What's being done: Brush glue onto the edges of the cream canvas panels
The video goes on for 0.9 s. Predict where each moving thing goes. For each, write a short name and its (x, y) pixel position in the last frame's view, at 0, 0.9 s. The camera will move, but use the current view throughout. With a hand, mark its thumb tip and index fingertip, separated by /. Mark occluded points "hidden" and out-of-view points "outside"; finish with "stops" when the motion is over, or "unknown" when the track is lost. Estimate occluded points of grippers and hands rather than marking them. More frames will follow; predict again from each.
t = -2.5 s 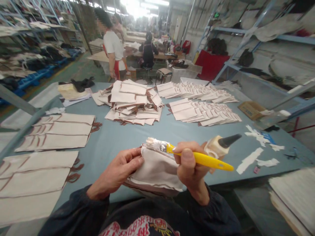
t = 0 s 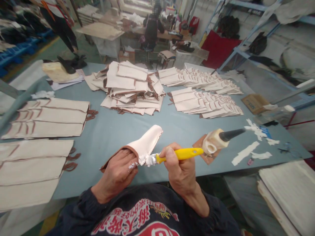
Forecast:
yellow-handled glue brush: (172, 156) (179, 150)
cream canvas panel with brown trim: (139, 147) (139, 153)
left hand: (136, 162)/(144, 163) (129, 167)/(142, 165)
right hand: (168, 147)/(161, 157) (181, 142)/(172, 152)

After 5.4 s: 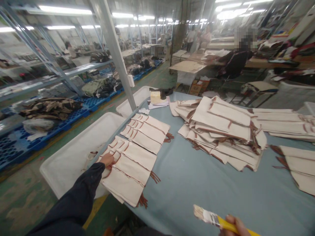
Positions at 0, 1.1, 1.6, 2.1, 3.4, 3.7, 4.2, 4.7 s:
cream canvas panel with brown trim: (127, 177) (119, 161) stops
cream canvas panel with brown trim: (221, 118) (221, 118) (231, 118) (206, 174) (214, 215) (209, 217) (233, 229) outside
left hand: (120, 157)/(118, 158) (224, 121)/(217, 121) (244, 115)/(243, 111) (212, 192)/(223, 193) (211, 214)/(206, 216) outside outside outside

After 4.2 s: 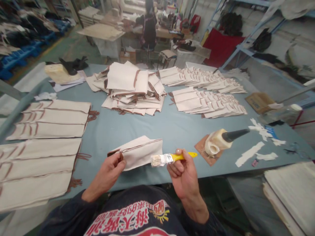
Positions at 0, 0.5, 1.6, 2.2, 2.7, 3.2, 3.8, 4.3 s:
yellow-handled glue brush: (174, 157) (190, 160) (168, 161) (178, 179) (165, 183) (166, 168) (163, 151) (157, 142)
cream canvas panel with brown trim: (138, 153) (150, 169) (143, 175) (131, 147) (136, 146) (132, 145) (141, 160) (135, 161)
left hand: (128, 161)/(125, 165) (133, 172)/(140, 166) (135, 169)/(137, 175) (132, 163)/(136, 169) (133, 164)/(137, 169) (133, 160)/(140, 163) (138, 160)/(137, 165) (138, 160)/(136, 162)
right hand: (181, 149)/(178, 155) (197, 147)/(186, 161) (161, 154)/(154, 160) (159, 172)/(152, 179) (154, 170)/(148, 181) (156, 162)/(148, 170) (155, 147)/(148, 153) (151, 140)/(146, 140)

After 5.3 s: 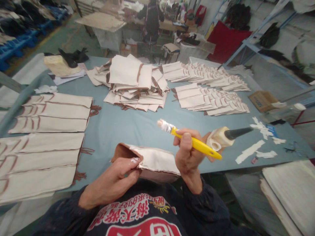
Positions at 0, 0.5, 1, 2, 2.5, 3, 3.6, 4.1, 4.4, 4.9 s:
yellow-handled glue brush: (188, 139) (187, 193) (191, 169) (166, 147) (180, 150) (177, 156) (159, 144) (164, 138) (171, 133) (166, 191)
cream canvas panel with brown trim: (150, 163) (139, 157) (140, 159) (137, 154) (151, 162) (147, 165) (147, 164) (145, 159) (147, 158) (141, 162)
left hand: (140, 169)/(141, 178) (137, 168)/(135, 181) (139, 167)/(138, 178) (140, 161)/(137, 173) (142, 157)/(144, 158) (142, 159)/(144, 164) (142, 159)/(142, 159) (139, 155)/(145, 160) (139, 170)/(139, 179) (140, 168)/(140, 179)
right hand: (184, 136)/(176, 135) (172, 177)/(164, 184) (186, 163)/(173, 173) (157, 141)/(150, 151) (180, 141)/(169, 151) (166, 148)/(159, 154) (152, 139)/(146, 144) (160, 135)/(154, 136) (170, 129)/(164, 131) (160, 180)/(152, 188)

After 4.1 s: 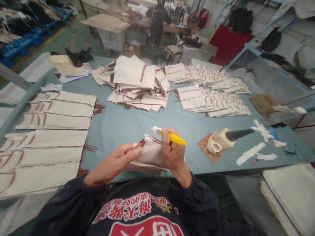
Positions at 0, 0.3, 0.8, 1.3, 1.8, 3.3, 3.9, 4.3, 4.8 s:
yellow-handled glue brush: (168, 136) (174, 132) (171, 183) (182, 166) (191, 152) (169, 135) (177, 127) (173, 160) (177, 162)
cream canvas panel with brown trim: (150, 155) (151, 155) (145, 159) (145, 154) (157, 163) (150, 154) (155, 146) (145, 149) (146, 147)
left hand: (144, 151)/(149, 157) (143, 166)/(143, 175) (144, 164)/(144, 174) (142, 160)/(141, 171) (149, 152)/(151, 152) (151, 149)/(150, 148) (145, 155)/(145, 163) (141, 154)/(140, 164) (141, 153)/(143, 163)
right hand: (164, 133)/(158, 134) (173, 128)/(167, 129) (166, 174)/(158, 181) unknown

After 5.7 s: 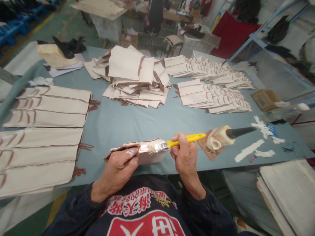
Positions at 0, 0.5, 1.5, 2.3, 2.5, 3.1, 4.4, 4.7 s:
yellow-handled glue brush: (172, 143) (180, 141) (180, 147) (182, 149) (171, 142) (197, 140) (183, 140) (178, 139)
cream canvas panel with brown trim: (143, 153) (153, 160) (155, 166) (153, 164) (153, 164) (136, 138) (141, 145) (141, 145)
left hand: (138, 155)/(143, 162) (148, 153)/(153, 153) (148, 159)/(152, 160) (152, 157)/(157, 155) (148, 158)/(153, 151) (138, 152)/(147, 152) (127, 151)/(124, 151) (129, 151)/(125, 152)
right hand: (178, 132)/(173, 142) (188, 131)/(184, 140) (174, 148)/(168, 152) (172, 147)/(167, 155) (160, 137)/(154, 143) (202, 133)/(189, 138) (184, 133)/(179, 139) (179, 132)/(175, 139)

